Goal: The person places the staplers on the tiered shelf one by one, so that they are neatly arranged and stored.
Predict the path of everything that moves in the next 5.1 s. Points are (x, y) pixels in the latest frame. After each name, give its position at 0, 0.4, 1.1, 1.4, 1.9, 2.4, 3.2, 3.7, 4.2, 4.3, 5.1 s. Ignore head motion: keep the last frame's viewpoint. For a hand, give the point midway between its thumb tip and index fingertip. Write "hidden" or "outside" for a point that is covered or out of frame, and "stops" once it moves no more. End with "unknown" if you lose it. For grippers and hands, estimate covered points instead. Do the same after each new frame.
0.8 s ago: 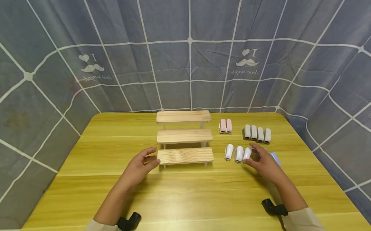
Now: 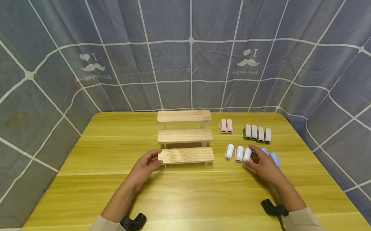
white mini stapler: (247, 155) (246, 156) (246, 157) (246, 157) (247, 156) (248, 154) (248, 151) (244, 149) (234, 146) (232, 145) (214, 137)
right hand: (245, 153) (244, 155) (244, 157) (244, 156) (245, 155) (246, 152) (246, 150) (242, 148) (233, 145) (230, 145) (211, 137)

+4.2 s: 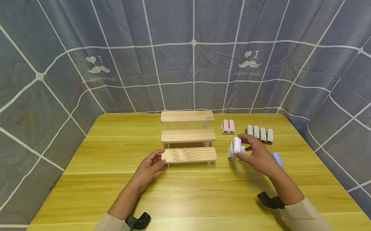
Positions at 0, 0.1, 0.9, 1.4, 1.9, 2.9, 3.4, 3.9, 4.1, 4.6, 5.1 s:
white mini stapler: (237, 145) (234, 144) (216, 136) (201, 129) (183, 120) (167, 111) stops
right hand: (235, 145) (232, 144) (214, 137) (198, 129) (180, 120) (164, 110) stops

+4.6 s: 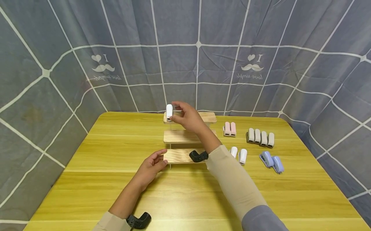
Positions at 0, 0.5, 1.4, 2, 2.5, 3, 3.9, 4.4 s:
right hand: (169, 110) (170, 110) (191, 128) (234, 142) (244, 150) (243, 154) (241, 156) (240, 157)

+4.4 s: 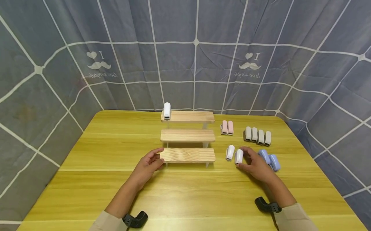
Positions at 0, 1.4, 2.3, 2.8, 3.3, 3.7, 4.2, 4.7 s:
white mini stapler: (239, 157) (241, 154) (240, 150) (234, 145) (222, 139) (215, 134) (204, 130) (196, 125)
right hand: (237, 156) (240, 153) (238, 148) (231, 143) (220, 138) (214, 133) (203, 129) (194, 124)

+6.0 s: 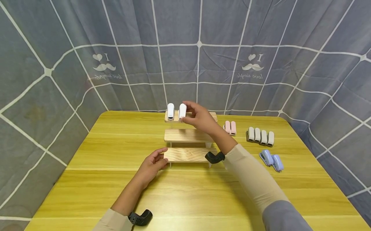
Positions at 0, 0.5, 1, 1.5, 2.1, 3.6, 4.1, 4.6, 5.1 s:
right hand: (179, 110) (177, 109) (177, 110) (176, 109) (176, 109) (214, 117) (229, 134) (234, 148) (233, 153)

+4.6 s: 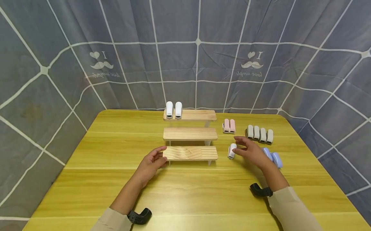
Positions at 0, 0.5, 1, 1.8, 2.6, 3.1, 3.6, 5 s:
white mini stapler: (232, 151) (232, 151) (232, 151) (231, 152) (232, 150) (234, 146) (235, 138) (211, 120)
right hand: (232, 144) (231, 148) (230, 150) (229, 151) (230, 148) (232, 145) (233, 137) (209, 120)

